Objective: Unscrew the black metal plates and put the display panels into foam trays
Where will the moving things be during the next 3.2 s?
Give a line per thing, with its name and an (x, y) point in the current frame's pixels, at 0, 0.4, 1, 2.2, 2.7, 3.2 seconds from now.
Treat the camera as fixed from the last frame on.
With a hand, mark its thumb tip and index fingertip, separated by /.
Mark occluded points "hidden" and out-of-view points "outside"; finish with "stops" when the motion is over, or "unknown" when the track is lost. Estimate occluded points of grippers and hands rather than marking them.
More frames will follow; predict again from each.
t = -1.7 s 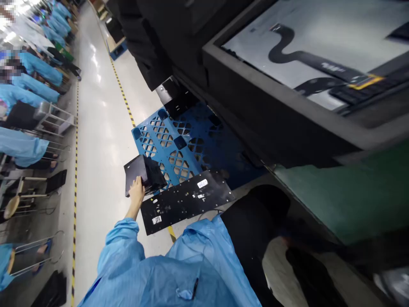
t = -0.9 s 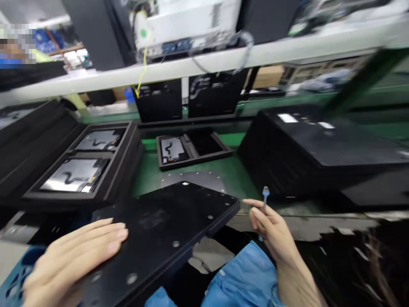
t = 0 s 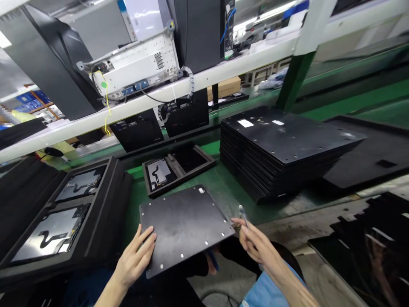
small metal pry tool: (244, 220) (241, 218) (229, 278) (227, 258) (231, 258) (230, 250)
left hand: (147, 249)/(156, 246) (139, 228)/(153, 213) (192, 196)/(186, 194) (190, 196)/(188, 191) (191, 197)/(190, 190) (190, 250)/(202, 237)
right hand: (242, 225)/(233, 220) (229, 221)/(227, 216) (230, 284)/(224, 295) (227, 269)/(220, 266) (234, 266)/(229, 259) (263, 267)/(237, 249)

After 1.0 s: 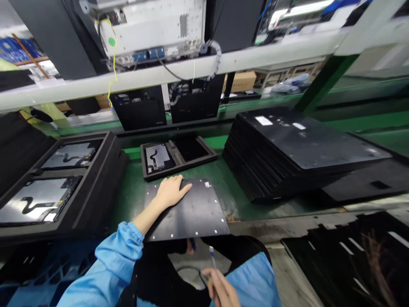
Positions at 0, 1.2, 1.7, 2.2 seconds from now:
small metal pry tool: (213, 260) (215, 244) (219, 244) (220, 237)
left hand: (191, 183)/(184, 180) (188, 183)/(186, 178) (190, 185)/(189, 177) (182, 234)/(195, 223)
right hand: (215, 266)/(206, 273) (214, 254)/(207, 249) (222, 252)/(216, 245) (251, 256)/(226, 238)

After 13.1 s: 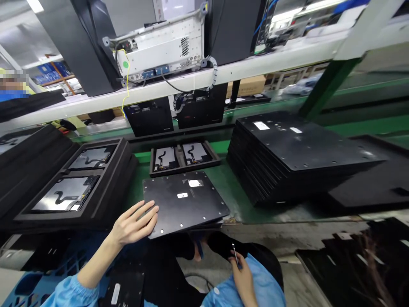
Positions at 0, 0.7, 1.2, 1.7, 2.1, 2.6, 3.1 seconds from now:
small metal pry tool: (236, 255) (234, 255) (235, 254) (234, 243) (232, 233) (215, 240) hidden
left hand: (151, 218)/(156, 219) (147, 223)/(157, 217) (149, 204)/(157, 192) (194, 182)/(188, 180) (199, 183)/(193, 180) stops

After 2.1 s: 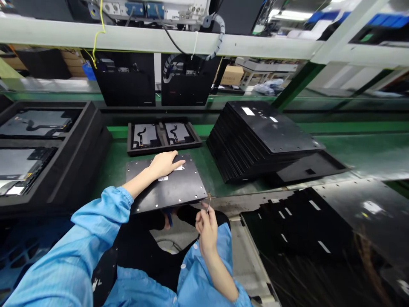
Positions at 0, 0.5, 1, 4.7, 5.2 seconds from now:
small metal pry tool: (209, 205) (195, 212) hidden hidden hidden
right hand: (202, 210)/(202, 205) (196, 220)/(190, 219) unknown

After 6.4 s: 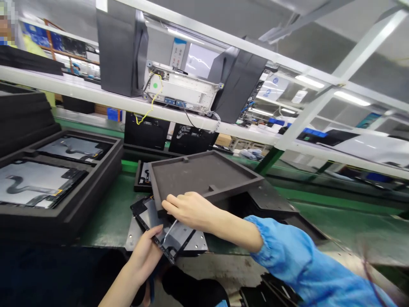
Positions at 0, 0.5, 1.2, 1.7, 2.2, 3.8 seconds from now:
black metal plate with two white labels: (167, 235) (167, 235) (167, 235) (167, 235) (167, 235) (167, 223)
small metal pry tool: (169, 230) (135, 179) (145, 170) (183, 203) (183, 156) hidden
display panel with flex cable: (163, 229) (163, 225) (167, 227) (180, 231) (175, 165) (152, 171)
dark gray foam tray: (204, 177) (168, 174) stops
left hand: (165, 226)/(167, 225) (161, 227)/(165, 217) (159, 229)/(163, 219) (164, 222)/(174, 221) (173, 232)/(175, 221) (140, 203)/(137, 195)
right hand: (171, 210)/(170, 208) (140, 178)/(139, 175) (146, 178)/(149, 177) (181, 216)/(176, 214) (178, 163)/(180, 163) (201, 223)/(197, 218)

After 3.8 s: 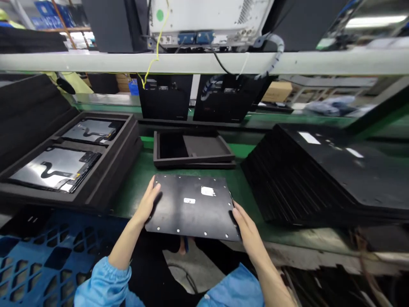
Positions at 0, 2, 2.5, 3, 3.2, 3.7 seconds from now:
black metal plate with two white labels: (192, 206) (198, 208) (202, 210) (202, 207) (198, 206) (195, 206)
left hand: (158, 186)/(157, 177) (166, 245)/(155, 213) unknown
right hand: (235, 210)/(230, 202) (233, 249)/(242, 239) (217, 240)/(228, 241) (219, 239)/(232, 248) (218, 241)/(232, 249) (223, 243)/(235, 250)

